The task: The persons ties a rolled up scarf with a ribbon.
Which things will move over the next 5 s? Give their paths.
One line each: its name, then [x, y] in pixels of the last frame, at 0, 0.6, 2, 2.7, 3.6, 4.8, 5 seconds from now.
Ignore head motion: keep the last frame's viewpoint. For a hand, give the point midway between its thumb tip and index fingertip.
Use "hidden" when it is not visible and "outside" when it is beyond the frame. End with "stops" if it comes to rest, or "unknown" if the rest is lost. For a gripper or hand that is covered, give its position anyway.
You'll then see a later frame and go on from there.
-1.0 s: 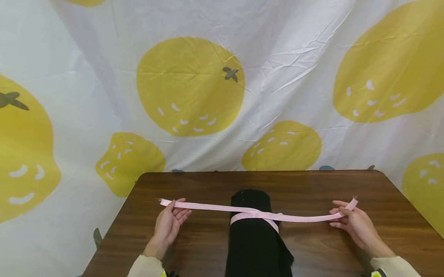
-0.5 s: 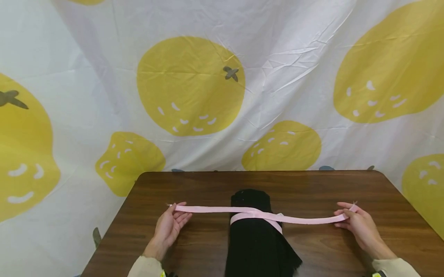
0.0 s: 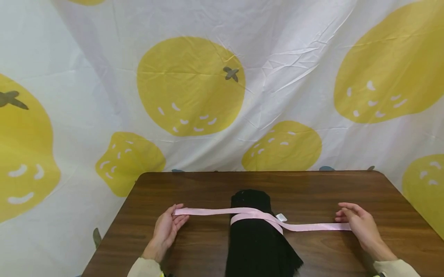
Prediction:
left hand: [184, 202] [182, 202] [245, 204] [244, 209] [241, 210] [244, 205] [243, 204]
right hand: [336, 202] [337, 202] [270, 209] [266, 212] [267, 210] [264, 217] [264, 217]

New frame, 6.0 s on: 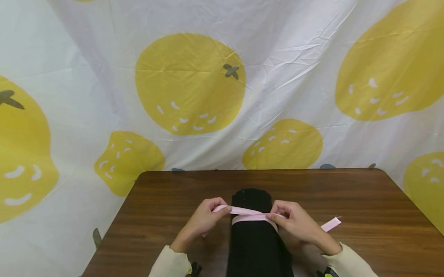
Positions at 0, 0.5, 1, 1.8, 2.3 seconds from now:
left hand: [232, 206] [230, 210] [228, 214] [227, 219] [229, 221]
right hand: [270, 214] [272, 215] [275, 218] [277, 221] [277, 223]

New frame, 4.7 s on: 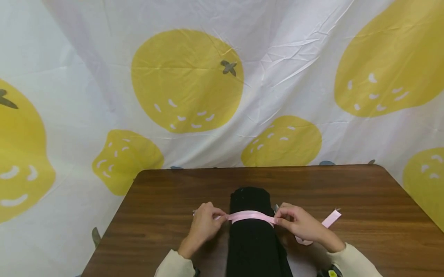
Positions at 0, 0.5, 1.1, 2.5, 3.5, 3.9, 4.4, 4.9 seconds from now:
left hand: [230, 213] [228, 210] [229, 207] [228, 193] [231, 194] [233, 193] [238, 193] [243, 193]
right hand: [274, 217] [273, 216] [277, 211] [279, 194] [271, 197] [268, 198] [263, 198] [259, 198]

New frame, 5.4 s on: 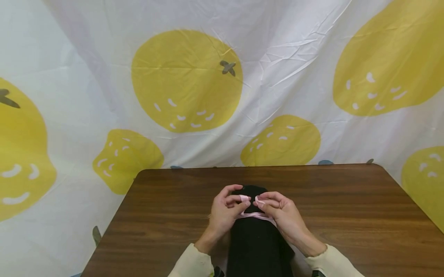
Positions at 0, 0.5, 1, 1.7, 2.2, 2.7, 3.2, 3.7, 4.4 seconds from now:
left hand: [248, 192] [253, 195] [255, 197] [252, 201] [253, 204] stops
right hand: [259, 196] [257, 199] [255, 200] [254, 201] [255, 201] [253, 202] [253, 204] [254, 205] [253, 210]

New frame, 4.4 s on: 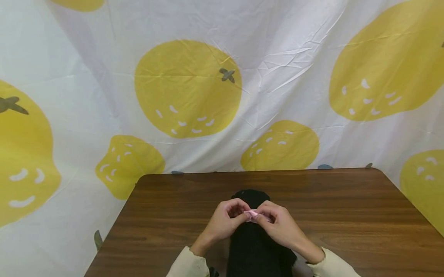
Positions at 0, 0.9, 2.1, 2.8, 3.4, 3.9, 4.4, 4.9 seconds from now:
right hand: [253, 213] [254, 219] [252, 218] [253, 216] [254, 212] [256, 203] [259, 201] [262, 200]

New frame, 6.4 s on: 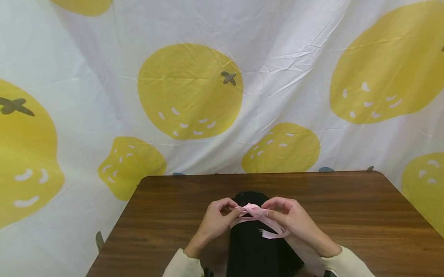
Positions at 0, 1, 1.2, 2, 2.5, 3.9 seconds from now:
left hand: [243, 206] [241, 205] [239, 205] [229, 209] [224, 210] [218, 211]
right hand: [263, 206] [265, 208] [266, 208] [273, 205] [276, 206] [281, 208]

